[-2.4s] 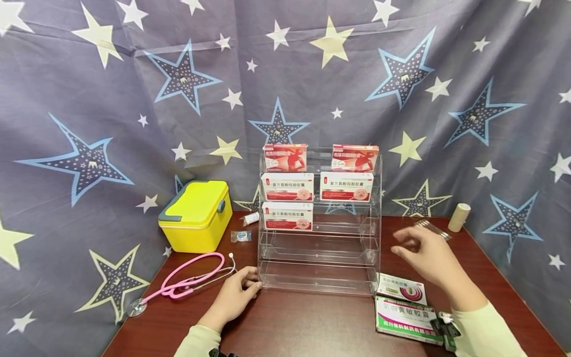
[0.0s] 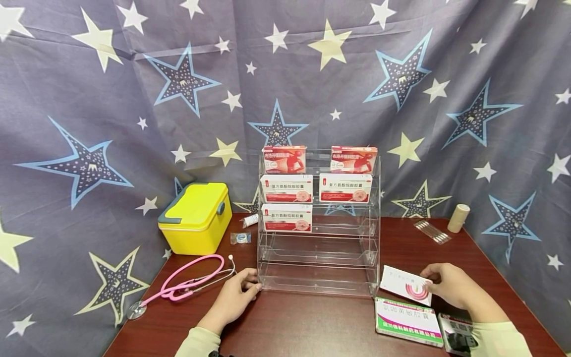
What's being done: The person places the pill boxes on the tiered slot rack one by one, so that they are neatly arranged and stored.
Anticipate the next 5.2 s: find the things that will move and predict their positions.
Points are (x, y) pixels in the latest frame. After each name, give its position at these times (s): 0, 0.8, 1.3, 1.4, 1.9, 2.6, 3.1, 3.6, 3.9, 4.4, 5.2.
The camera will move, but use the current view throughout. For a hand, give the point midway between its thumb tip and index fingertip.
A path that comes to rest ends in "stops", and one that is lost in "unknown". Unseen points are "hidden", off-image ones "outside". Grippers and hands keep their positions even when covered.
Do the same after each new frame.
white pill box with red arcs: (406, 286) (428, 205) (362, 192) (354, 199) (345, 216) (346, 220) stops
green and white pill box: (459, 336) (459, 336) (459, 336) (459, 336) (459, 336) (459, 336) (459, 336) (459, 336) (459, 336) (459, 336) (478, 334)
right hand: (415, 282) (444, 214) (379, 195) (372, 198) (358, 211) (359, 212) (358, 213) (359, 214) (370, 214) (451, 278) (477, 330)

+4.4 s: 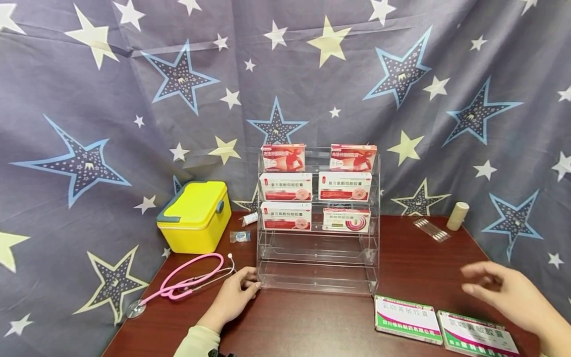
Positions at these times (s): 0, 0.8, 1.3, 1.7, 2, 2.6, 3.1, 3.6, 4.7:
green and white pill box: (477, 335) (478, 334) (479, 325) (479, 317) (473, 292) (383, 250) (316, 238) (301, 237) (286, 245)
right hand: (451, 277) (476, 329) (482, 319) (482, 310) (479, 293) (394, 252) (328, 239) (310, 235) (295, 240)

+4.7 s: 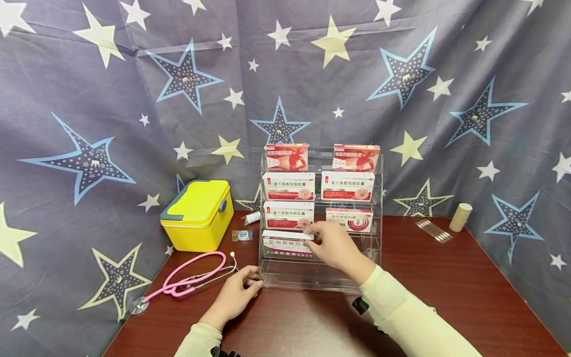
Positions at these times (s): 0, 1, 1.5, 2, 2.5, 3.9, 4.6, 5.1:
green and white pill box: (407, 320) (407, 320) (407, 320) (410, 319) (410, 319) (412, 309) (399, 260) (359, 227)
right hand: (298, 239) (304, 241) (371, 270) (414, 304) (420, 317) (424, 295) (420, 257) (379, 228)

